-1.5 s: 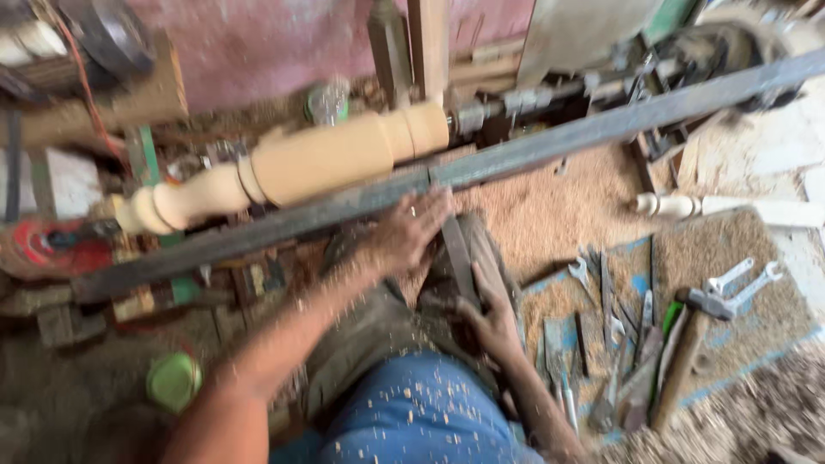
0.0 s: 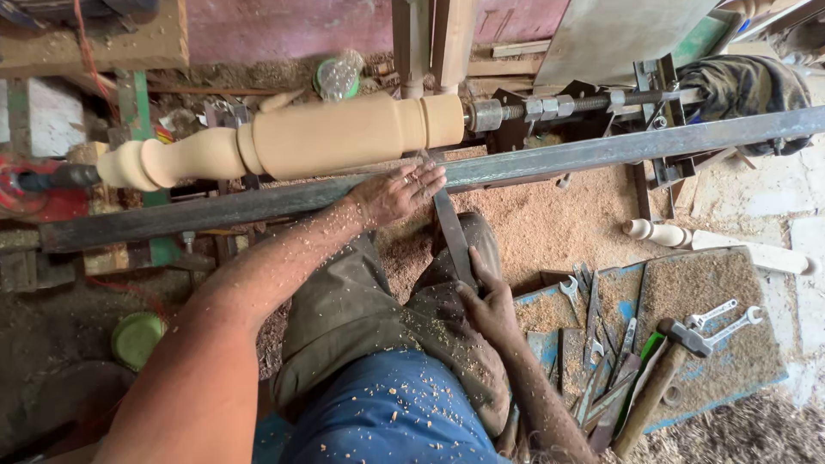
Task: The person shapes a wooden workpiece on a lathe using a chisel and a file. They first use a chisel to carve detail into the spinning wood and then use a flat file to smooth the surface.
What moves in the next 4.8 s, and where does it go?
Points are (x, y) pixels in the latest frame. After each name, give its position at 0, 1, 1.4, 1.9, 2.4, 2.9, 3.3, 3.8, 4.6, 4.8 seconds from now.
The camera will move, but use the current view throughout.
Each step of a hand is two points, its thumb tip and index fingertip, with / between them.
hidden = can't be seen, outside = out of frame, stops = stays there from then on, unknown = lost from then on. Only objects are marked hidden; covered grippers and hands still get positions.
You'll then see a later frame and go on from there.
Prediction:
flat steel turning chisel: (450, 228) (447, 229) (448, 222) (444, 219) (426, 225) (426, 223) stops
left hand: (414, 189)/(441, 178) (414, 185)/(446, 180) (411, 193)/(441, 174) (399, 184)/(436, 175) (395, 196)/(421, 182) (399, 194)/(421, 182) (399, 193)/(421, 180) (401, 192)/(423, 178) stops
right hand: (454, 285)/(471, 244) (445, 293)/(464, 256) (454, 283)/(468, 246) (451, 284)/(467, 243) (429, 291)/(447, 251) stops

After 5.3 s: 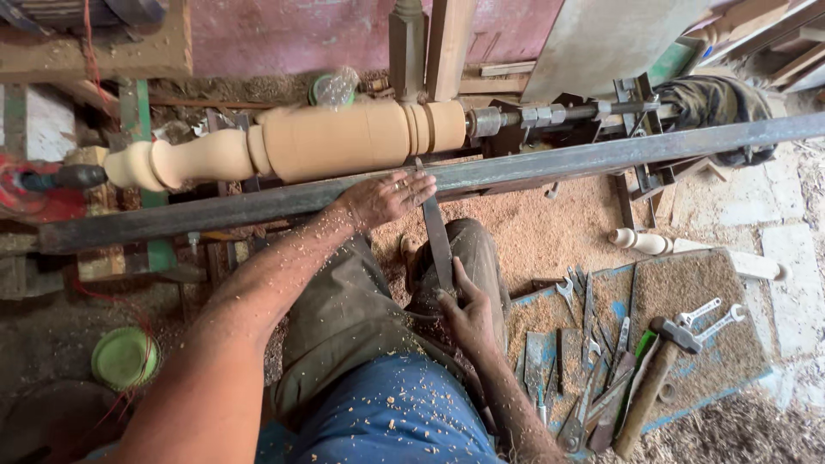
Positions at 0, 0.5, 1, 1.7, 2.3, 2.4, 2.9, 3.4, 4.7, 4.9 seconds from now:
right hand: (438, 294)/(456, 254) (432, 292)/(452, 255) (434, 287)/(456, 253) (439, 289)/(458, 253) (425, 288)/(445, 256) (421, 290)/(443, 257) (440, 296)/(459, 260) (430, 291)/(452, 256) (453, 289)/(468, 251) (454, 292)/(468, 255)

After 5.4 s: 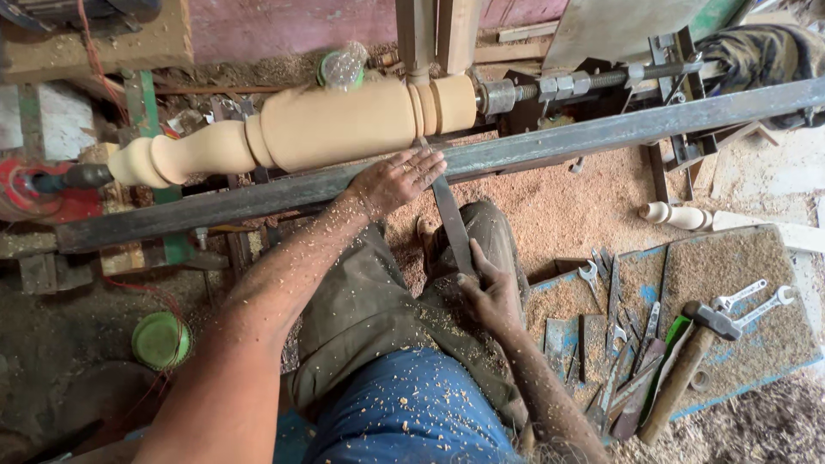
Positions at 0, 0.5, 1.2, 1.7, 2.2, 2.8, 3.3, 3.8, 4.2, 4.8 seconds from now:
right hand: (460, 284)/(475, 247) (465, 281)/(477, 240) (480, 272)/(485, 232) (454, 281)/(471, 238) (440, 280)/(461, 241) (445, 282)/(465, 245) (452, 278)/(469, 239) (467, 276)/(479, 237) (466, 278)/(481, 237) (455, 280)/(472, 238)

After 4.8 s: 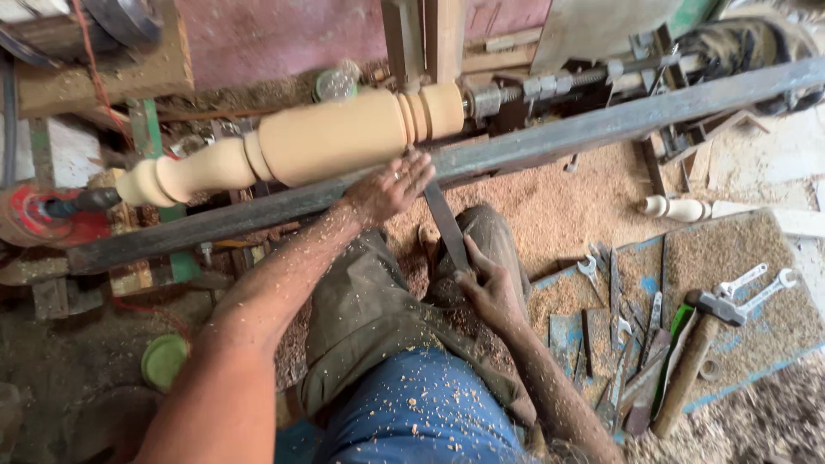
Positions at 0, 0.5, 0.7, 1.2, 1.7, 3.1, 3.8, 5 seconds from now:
flat steel turning chisel: (443, 217) (437, 217) (435, 220) (434, 220) (438, 224) (430, 217) (446, 211) (450, 201)
right hand: (456, 277)/(470, 236) (450, 285)/(463, 244) (441, 282)/(458, 242) (438, 280)/(454, 243) (444, 281)/(462, 242) (428, 280)/(448, 244) (454, 265)/(470, 227) (464, 265)/(477, 227)

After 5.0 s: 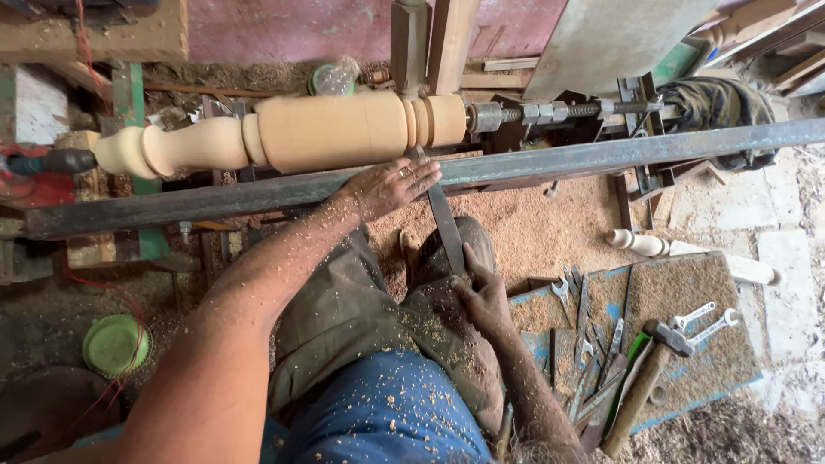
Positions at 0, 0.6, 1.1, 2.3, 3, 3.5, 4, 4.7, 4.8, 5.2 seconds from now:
flat steel turning chisel: (443, 218) (450, 213) (440, 220) (439, 221) (434, 221) (447, 220) (452, 220) (456, 217) (452, 220) (461, 223)
right hand: (451, 282)/(467, 246) (462, 278)/(472, 241) (442, 286)/(463, 248) (438, 288)/(457, 251) (428, 283)/(449, 247) (446, 286)/(467, 250) (459, 284)/(473, 249) (467, 279)/(478, 240) (465, 282)/(478, 244) (471, 281)/(483, 246)

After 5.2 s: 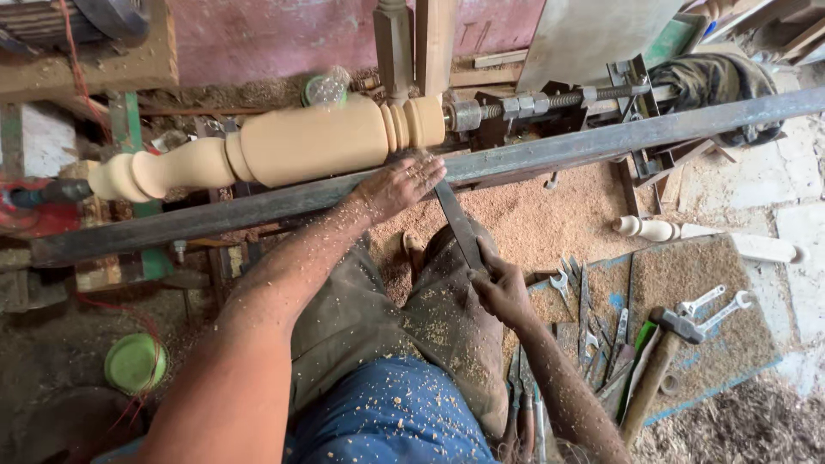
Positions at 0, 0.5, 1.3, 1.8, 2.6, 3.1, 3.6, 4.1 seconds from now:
left hand: (408, 172)/(444, 166) (406, 178)/(446, 167) (416, 195)/(438, 162) (412, 184)/(436, 171) (415, 175)/(438, 165) (412, 179)/(448, 170) (422, 185)/(454, 177) (420, 186)/(451, 173)
right hand: (470, 274)/(480, 238) (488, 264)/(490, 230) (489, 257)/(489, 223) (472, 274)/(479, 238) (466, 276)/(477, 236) (481, 274)/(486, 238) (486, 281)/(491, 243) (449, 286)/(469, 249)

